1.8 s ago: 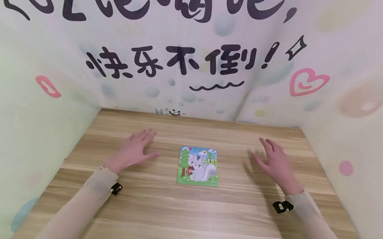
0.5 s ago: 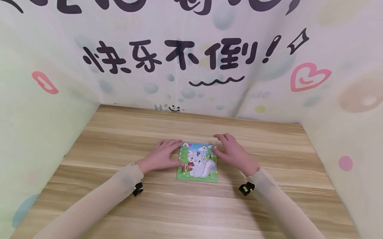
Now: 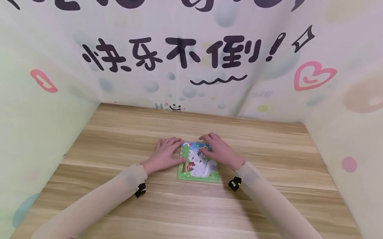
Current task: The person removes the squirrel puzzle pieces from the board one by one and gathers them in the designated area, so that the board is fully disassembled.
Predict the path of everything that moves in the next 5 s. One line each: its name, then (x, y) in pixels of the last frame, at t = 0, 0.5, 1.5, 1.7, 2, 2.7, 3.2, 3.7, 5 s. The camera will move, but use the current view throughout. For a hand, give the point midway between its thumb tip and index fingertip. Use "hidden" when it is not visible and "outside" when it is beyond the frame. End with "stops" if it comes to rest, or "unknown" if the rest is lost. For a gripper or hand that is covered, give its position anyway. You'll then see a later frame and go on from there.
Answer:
right hand: (199, 145) (189, 148) (188, 151) stops

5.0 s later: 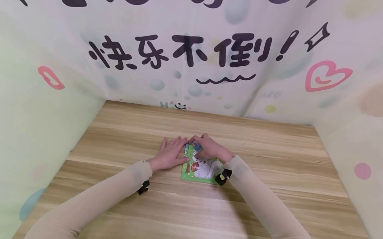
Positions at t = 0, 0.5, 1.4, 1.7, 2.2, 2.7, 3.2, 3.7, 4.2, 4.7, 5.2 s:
puzzle piece with green pine tree: (192, 150) (192, 149) (194, 149) (195, 150) (197, 151) (216, 148) (236, 149) (240, 151) stops
right hand: (192, 150) (192, 150) (192, 149) (195, 150) (198, 150) (217, 148) (238, 149) (240, 150) (240, 150) (241, 150) (236, 147)

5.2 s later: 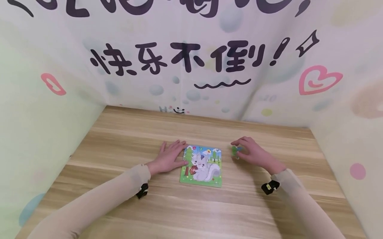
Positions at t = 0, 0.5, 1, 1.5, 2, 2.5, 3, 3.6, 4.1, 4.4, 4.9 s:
right hand: (233, 149) (213, 154) (202, 156) (199, 157) (198, 157) (197, 161) (195, 162) (194, 161) stops

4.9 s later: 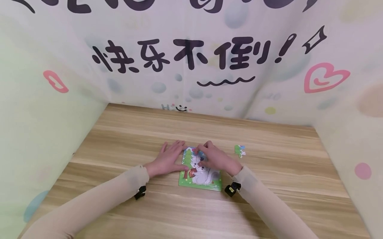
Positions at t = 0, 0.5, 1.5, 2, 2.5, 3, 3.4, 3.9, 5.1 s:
puzzle piece with blue sky and squirrel ear: (202, 156) (202, 155) (202, 155) (203, 155) (203, 154) (209, 149) (225, 150) (250, 150) (253, 152)
right hand: (196, 158) (196, 158) (198, 157) (200, 156) (202, 155) (207, 151) (224, 152) (251, 153) (253, 152)

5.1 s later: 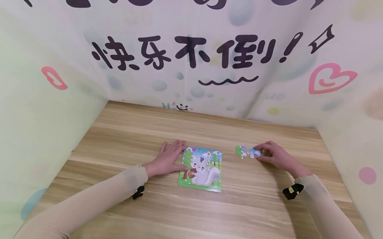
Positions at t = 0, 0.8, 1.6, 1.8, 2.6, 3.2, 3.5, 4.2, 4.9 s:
right hand: (255, 154) (256, 154) (245, 153) (236, 155) (213, 164) (210, 165) stops

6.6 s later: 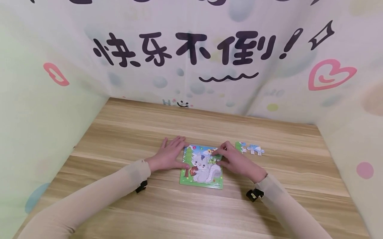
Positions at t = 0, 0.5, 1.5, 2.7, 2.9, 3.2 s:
puzzle piece with flower and small trees: (215, 156) (222, 156) (264, 155) (271, 153) stops
right hand: (214, 159) (223, 158) (264, 156) (272, 153) stops

